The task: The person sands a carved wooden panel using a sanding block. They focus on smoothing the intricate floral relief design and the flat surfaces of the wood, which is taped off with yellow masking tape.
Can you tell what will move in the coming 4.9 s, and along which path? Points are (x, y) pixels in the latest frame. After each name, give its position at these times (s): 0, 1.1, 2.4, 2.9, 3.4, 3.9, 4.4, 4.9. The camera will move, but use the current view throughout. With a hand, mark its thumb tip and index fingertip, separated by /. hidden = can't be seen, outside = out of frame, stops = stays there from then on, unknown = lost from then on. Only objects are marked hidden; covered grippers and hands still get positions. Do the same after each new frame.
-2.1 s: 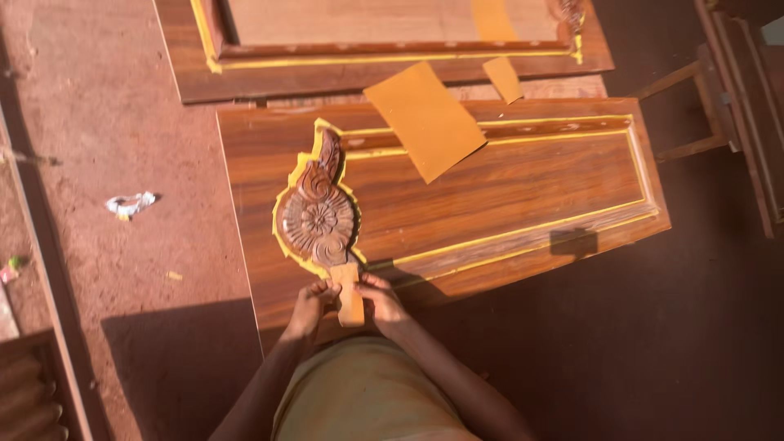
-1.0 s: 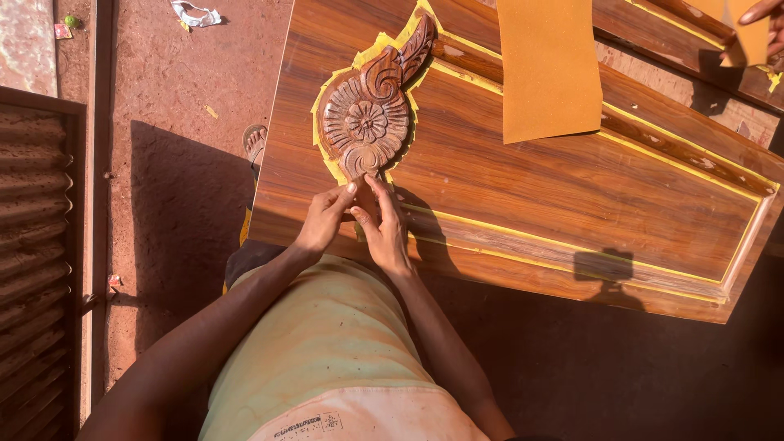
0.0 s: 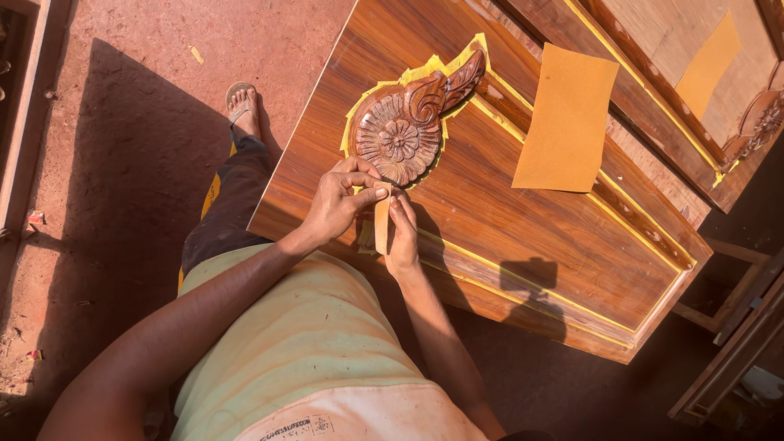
small folded orange sandpaper piece: (382, 218) (395, 158) (408, 210) (405, 202) (410, 183) (423, 135) (426, 153) (411, 146)
left hand: (383, 194)/(385, 187) (317, 130)/(299, 105) (315, 129)/(299, 104) (314, 128)/(297, 104) (315, 129)/(298, 104) (309, 136)/(288, 112) (312, 127)/(295, 103) (313, 127)/(296, 103)
right hand: (396, 201)/(382, 187) (386, 161)/(388, 154) (406, 196)/(411, 194) (405, 193)/(406, 189) (413, 164)/(412, 171) (420, 145)/(421, 150) (426, 156)/(430, 152) (413, 152)/(421, 148)

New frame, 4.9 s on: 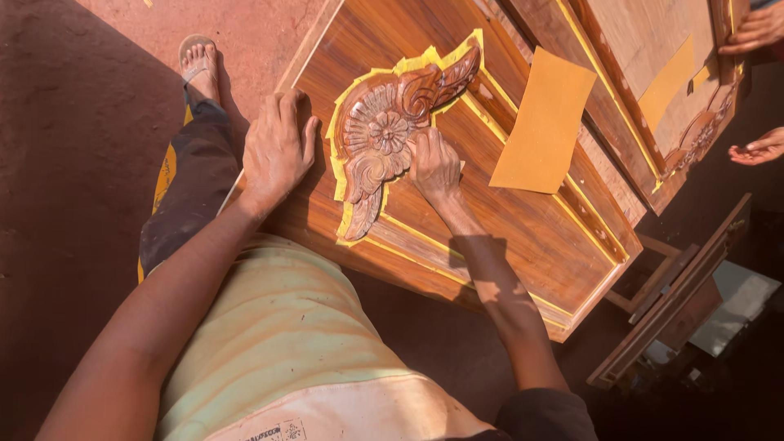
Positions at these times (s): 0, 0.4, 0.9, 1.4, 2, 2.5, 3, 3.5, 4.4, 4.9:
small folded orange sandpaper piece: (412, 143) (418, 150) (417, 149) (414, 136) (418, 147) (419, 125) (419, 144) (416, 123) (404, 150) (406, 156)
left hand: (313, 123)/(295, 97) (310, 121)/(292, 94) (307, 123)/(289, 96) (303, 122)/(285, 95) (300, 124)/(283, 96) (297, 123)/(281, 98) (298, 112)/(280, 82) (301, 124)/(284, 95) (296, 117)/(278, 88) (291, 115)/(272, 86)
right hand: (413, 149)/(422, 147) (416, 150)/(423, 146) (419, 148)/(425, 145) (409, 139)/(417, 139) (425, 136)/(430, 136) (419, 127)/(421, 136) (416, 127)/(420, 141) (413, 129)/(423, 138) (401, 153)/(407, 159) (404, 155)/(411, 149)

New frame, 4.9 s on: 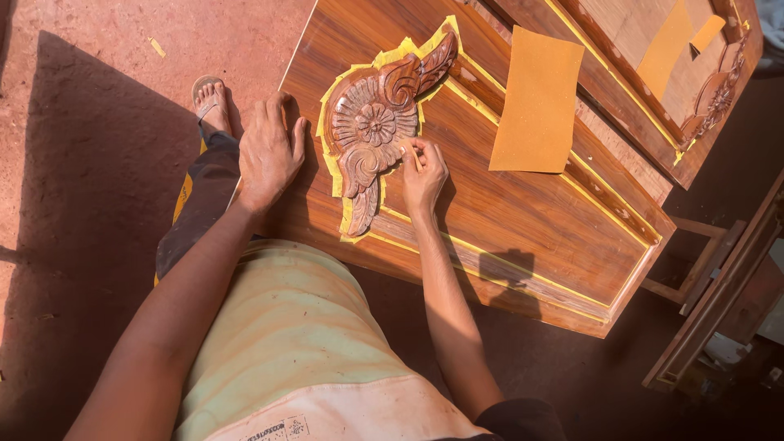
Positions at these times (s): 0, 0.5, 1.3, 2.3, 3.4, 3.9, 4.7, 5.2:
small folded orange sandpaper piece: (408, 149) (391, 157) (363, 143) hidden hidden hidden hidden (404, 76)
left hand: (302, 119)/(284, 95) (301, 121)/(283, 100) (367, 142)/(353, 147) (395, 100)/(379, 96) (383, 120)/(371, 120) (369, 117)/(374, 110) (383, 119)/(385, 118) (407, 84)/(407, 88)
right hand: (406, 149)/(411, 142) (389, 156)/(393, 150) (424, 173)/(432, 159) (486, 162)/(489, 164) stops

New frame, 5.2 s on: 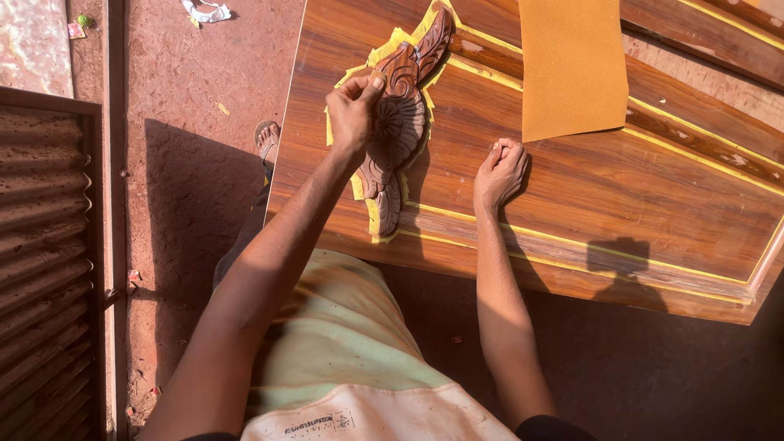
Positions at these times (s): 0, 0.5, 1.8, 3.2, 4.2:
left hand: (382, 85)/(384, 89) (376, 124)/(366, 123) (388, 123)/(374, 112) (382, 122)/(368, 118) (383, 127)/(369, 118)

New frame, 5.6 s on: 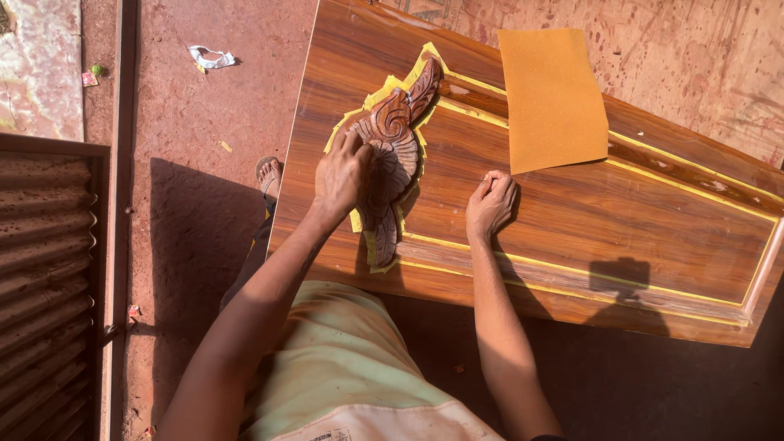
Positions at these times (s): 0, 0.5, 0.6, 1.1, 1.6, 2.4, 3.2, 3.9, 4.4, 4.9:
small folded orange sandpaper piece: hidden hidden hidden hidden (305, 142) hidden (340, 131) (395, 127) (384, 179) (400, 197)
left hand: (361, 160)/(362, 153) (370, 163)/(370, 158) (364, 167)/(362, 165) (366, 153)/(357, 150) (308, 140)/(310, 141) (360, 167)/(360, 162) (345, 136)/(336, 128) (397, 137)/(390, 116) (388, 195)/(385, 174) (404, 217)/(394, 197)
right hand: (488, 176)/(492, 177) (490, 176)/(494, 178) (489, 176)/(494, 178) (488, 175)/(492, 178) (494, 170)/(498, 172) (474, 176)/(480, 180) (475, 175)/(480, 179) (480, 167)/(487, 168) (476, 167)/(485, 166) (417, 195)/(421, 182)

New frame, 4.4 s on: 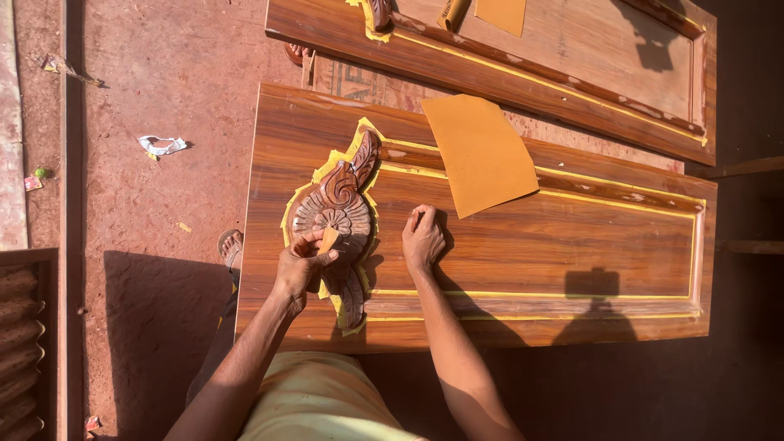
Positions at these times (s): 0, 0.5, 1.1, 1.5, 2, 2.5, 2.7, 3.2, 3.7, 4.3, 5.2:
small folded orange sandpaper piece: (327, 240) (345, 255) (337, 262) (319, 195) hidden hidden hidden hidden hidden hidden hidden
left hand: (333, 255)/(327, 234) (352, 274)/(339, 256) (336, 271)/(339, 251) (313, 241)/(316, 204) (330, 221)/(336, 189) (341, 200)/(346, 167) (337, 208)/(340, 177) (329, 200)/(333, 170) (341, 207)/(350, 174) (354, 216)/(360, 184) (340, 207)/(342, 176)
right hand: (413, 214)/(421, 213) (361, 250)/(363, 237) (350, 252)/(356, 249) (422, 208)/(431, 208) (420, 206)/(430, 211) (423, 211)/(432, 216) (423, 209)/(432, 215) (424, 208)/(433, 212) (423, 212)/(432, 217) stops

